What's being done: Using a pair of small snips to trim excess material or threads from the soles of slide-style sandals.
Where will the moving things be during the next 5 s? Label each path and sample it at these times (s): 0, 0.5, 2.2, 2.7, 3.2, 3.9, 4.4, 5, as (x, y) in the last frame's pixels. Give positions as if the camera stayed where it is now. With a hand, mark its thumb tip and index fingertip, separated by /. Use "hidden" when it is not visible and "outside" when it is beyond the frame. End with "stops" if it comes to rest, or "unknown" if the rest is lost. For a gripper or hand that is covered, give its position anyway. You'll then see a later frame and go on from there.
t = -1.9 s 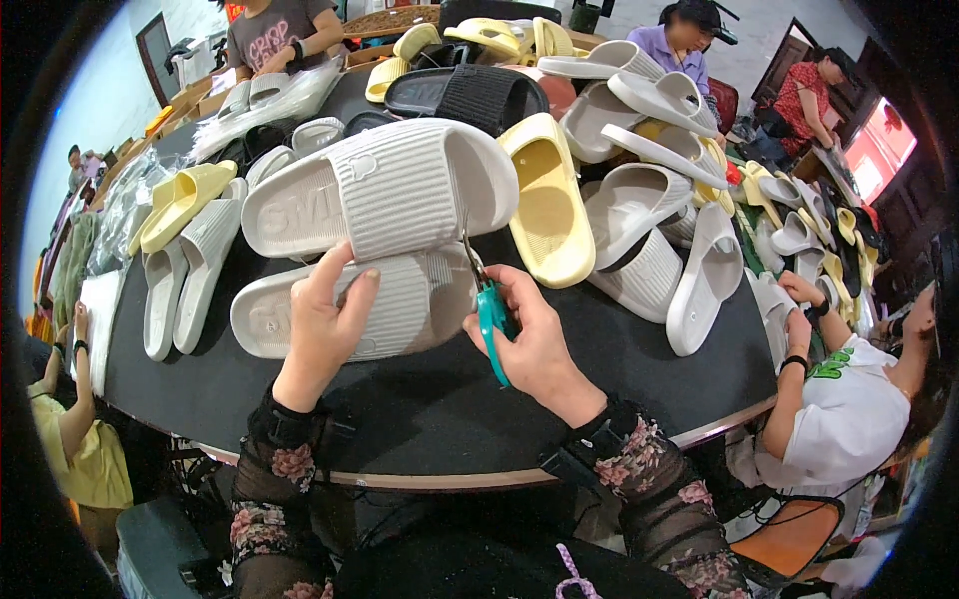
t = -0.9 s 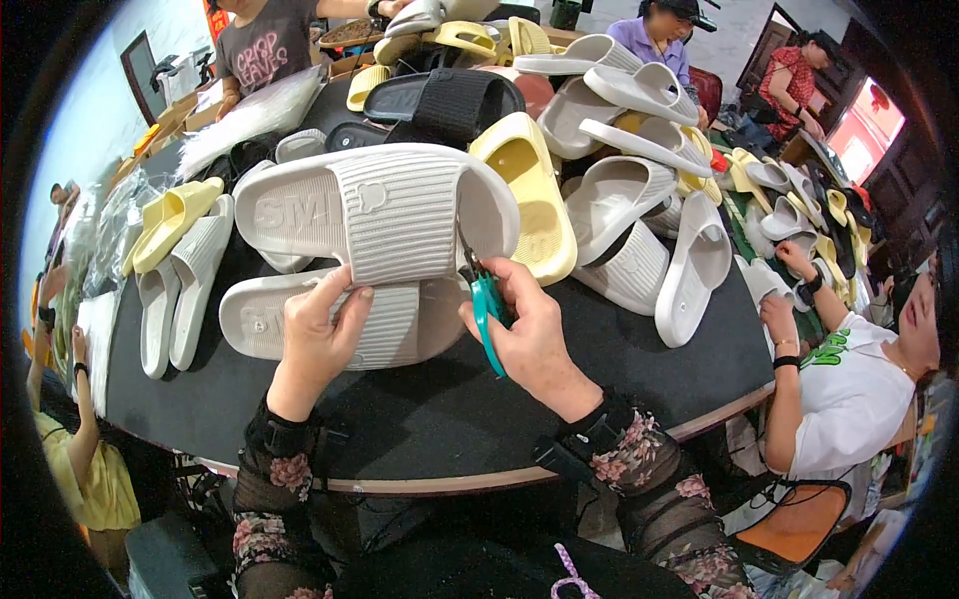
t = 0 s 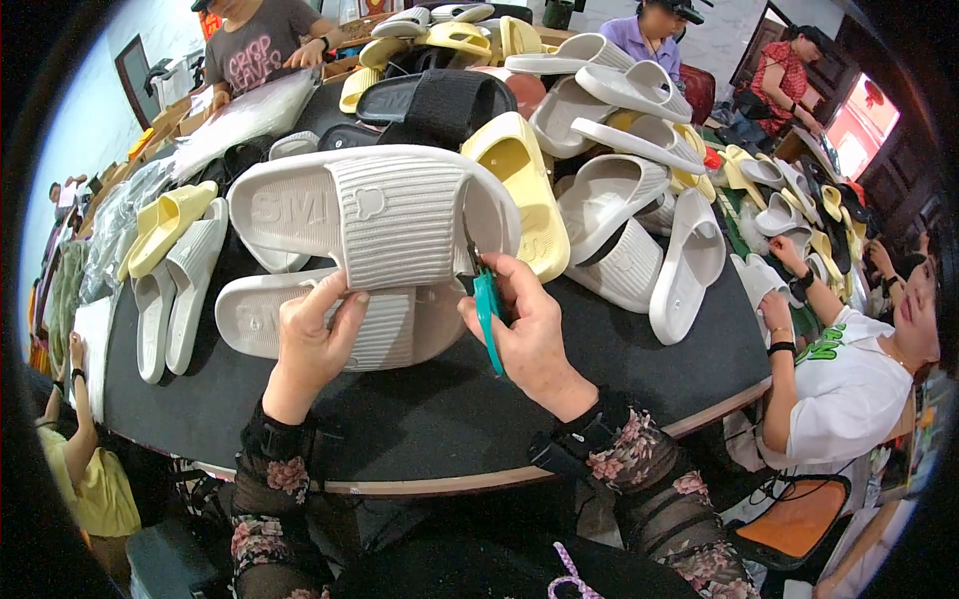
teal-handled snips: (485, 294) (475, 284) (413, 323) (423, 325) (440, 333) (457, 327) stops
pair of light grey slides: (369, 258) (351, 248) (625, 225) stops
pair of light grey slides: (195, 282) (195, 282) (195, 282) (195, 282) (195, 282) (177, 289) (199, 289) (224, 338)
left hand: (358, 291)/(360, 271) (316, 267)/(314, 250) outside outside unknown
right hand: (461, 306)/(479, 261) (459, 294)/(470, 262) (399, 336)/(397, 317) (420, 342)/(417, 320) (426, 349)/(425, 316) (443, 344)/(443, 321) stops

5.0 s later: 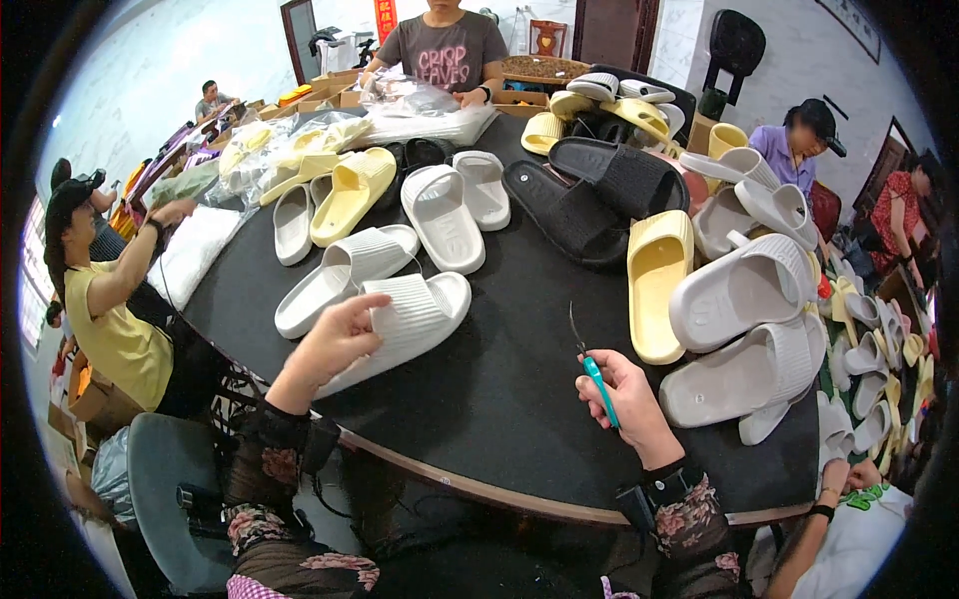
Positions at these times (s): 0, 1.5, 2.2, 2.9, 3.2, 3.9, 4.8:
teal-handled snips: (593, 371) (593, 373) (583, 380) (573, 370) (588, 356) (598, 348) (619, 352)
pair of light grey slides: (375, 302) (474, 268) (509, 267) (519, 290) (541, 284) (514, 286) (527, 278)
left hand: (380, 343)/(391, 304) (467, 285)/(456, 253) (481, 293)/(473, 259) (471, 315)/(465, 278) (487, 311)/(478, 272) (482, 302)/(483, 272) (508, 337)/(507, 310)
right hand: (581, 379)/(582, 362) (570, 386)/(588, 344) (570, 391)/(587, 354) (568, 376)/(581, 342) (575, 363)/(595, 327) (595, 353)/(619, 320) (602, 363)/(623, 327)

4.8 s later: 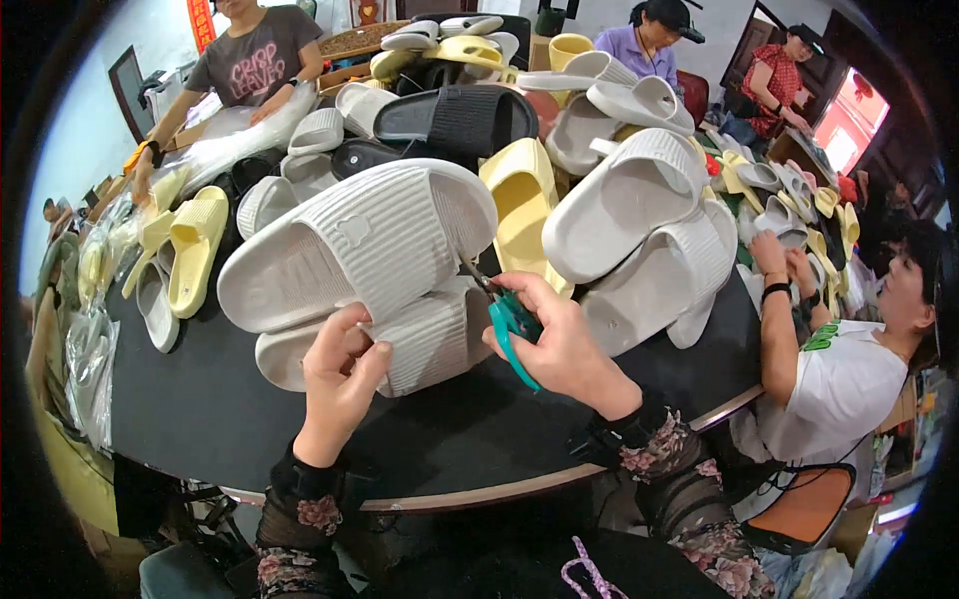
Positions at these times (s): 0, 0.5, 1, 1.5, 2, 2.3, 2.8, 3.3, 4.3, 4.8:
teal-handled snips: (505, 313) (502, 321) (498, 292) (501, 305) (485, 316) (480, 328) (493, 363) (493, 357) (493, 344) (492, 344)
pair of light grey slides: (367, 282) (376, 271) (371, 276) (356, 261) (350, 254) (336, 240) (581, 228) (654, 238) (649, 256) (649, 256)
left hand: (382, 344)/(369, 316) (378, 343)/(369, 329) (364, 336)/(346, 300) (337, 326)/(317, 291) (330, 323)/(307, 287) (304, 318)/(309, 300) (580, 241)/(563, 181) (693, 254)/(678, 206) (232, 241)/(201, 222) (226, 278)/(190, 260)
right hand: (490, 333)/(499, 285) (499, 331)/(503, 281) (483, 305)/(491, 265) (488, 312)/(492, 275) (477, 314)/(472, 321) (470, 328)/(463, 330) (472, 331)/(466, 347) (514, 384)/(499, 377) (485, 356)/(475, 344) (487, 359)/(475, 345)

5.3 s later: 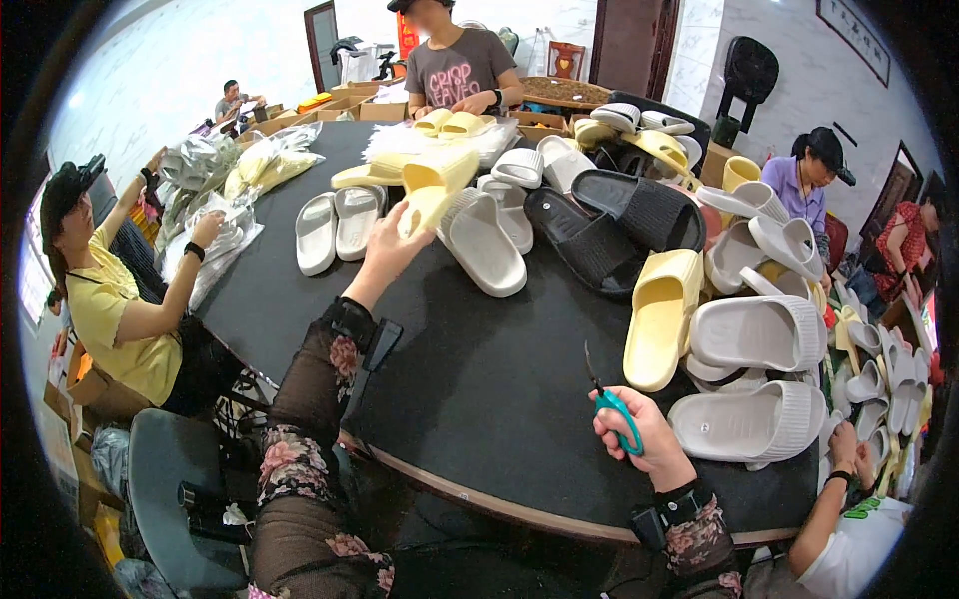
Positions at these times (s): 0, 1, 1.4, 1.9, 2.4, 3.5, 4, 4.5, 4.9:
teal-handled snips: (607, 401) (610, 385) (601, 377) (590, 371) (593, 370) (603, 405) (596, 412) (597, 411) (611, 404)
pair of yellow slides: (420, 180) (520, 327) (530, 318) (528, 296) (531, 302) (541, 310) (540, 311) (549, 317) (551, 320)
left hand: (431, 234)/(404, 201) (447, 342)/(457, 310) (502, 304)/(515, 293) (476, 282)/(485, 267) (485, 262)/(480, 252) (530, 324)/(530, 285) (535, 332)/(534, 295) (541, 339)/(542, 299) (540, 354)/(541, 310)
right hand: (600, 413)/(594, 399) (604, 391)/(601, 366) (599, 378)/(595, 357) (588, 376)/(582, 354) (591, 372)/(586, 352) (585, 420)/(603, 383) (584, 427)/(599, 392) (586, 423)/(603, 387) (596, 415)/(615, 382)

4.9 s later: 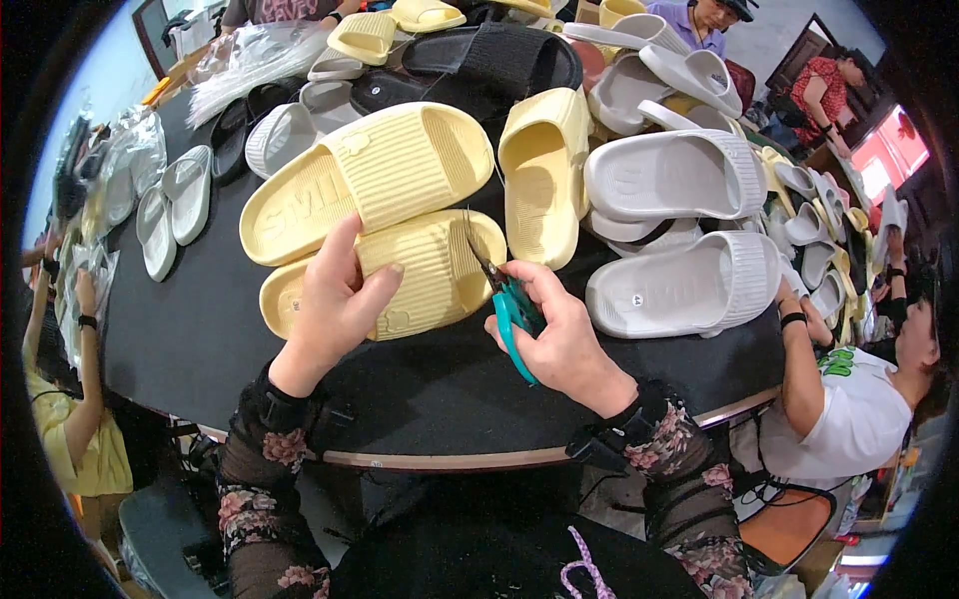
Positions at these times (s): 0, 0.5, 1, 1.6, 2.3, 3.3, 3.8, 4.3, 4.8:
teal-handled snips: (506, 302) (513, 292) (522, 286) (536, 276) (531, 268) (497, 261) (493, 287) (517, 302) (510, 295)
pair of yellow slides: (378, 225) (393, 231) (398, 230) (400, 233) (394, 235) (386, 175) (675, 100) (639, 129) (641, 131)
left hand: (391, 269)/(380, 212) (401, 281)/(403, 235) (406, 284)/(415, 240) (408, 286)/(418, 244) (398, 285)/(403, 245) (360, 205)/(370, 171) (692, 39)/(701, 55) (687, 145)/(661, 92) (425, 123)/(408, 86)
right hand: (491, 323)/(504, 273) (504, 305)/(518, 260) (508, 304)/(527, 256) (516, 293)/(538, 245) (512, 280)/(529, 235) (487, 261)/(483, 248) (481, 282)/(472, 282) (495, 302)/(501, 306) (497, 313)/(494, 285)

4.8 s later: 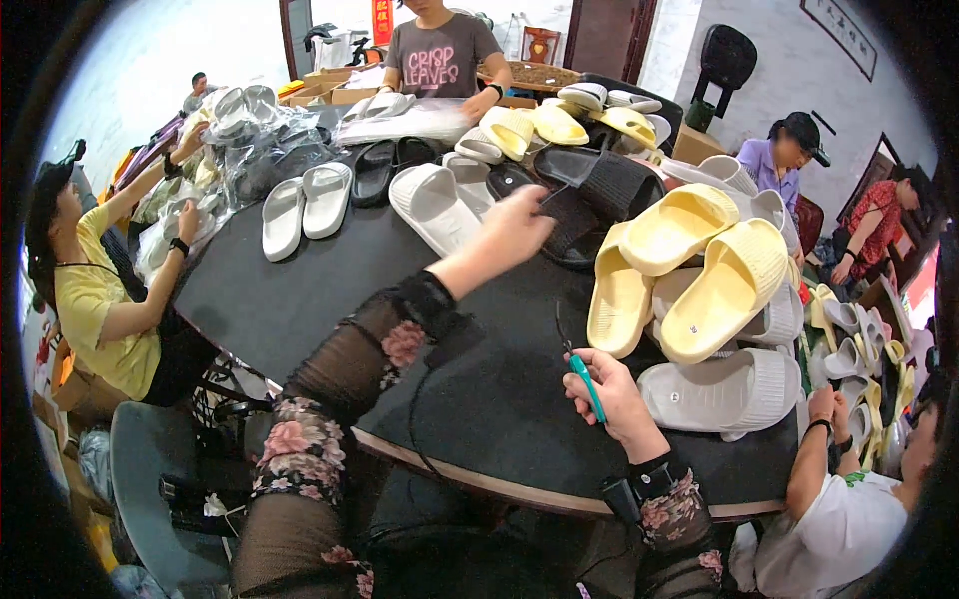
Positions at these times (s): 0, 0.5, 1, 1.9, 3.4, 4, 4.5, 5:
teal-handled snips: (578, 368) (575, 372) (575, 371) (583, 373) (556, 367) (548, 369) (557, 386) (563, 383)
light grey slide sandal: (437, 210) (439, 214) (466, 207) stops
pair of small light grey slides: (306, 208) (306, 208) (306, 208) (304, 207) (305, 196) (311, 221) (366, 298) (366, 308)
left hand: (549, 221)/(542, 188) (421, 217)/(393, 199) (447, 220)/(421, 208) (338, 234)/(313, 222) (310, 226)/(305, 217) (302, 279)/(295, 265) (290, 380)/(309, 346) (301, 320)/(309, 279)
right hand: (566, 378)/(568, 359) (562, 380)/(563, 362) (562, 380)/(564, 361) (568, 381)/(570, 364) (548, 376)/(548, 374) (539, 384)/(538, 363) (543, 403)/(543, 376) (549, 397)/(546, 367)

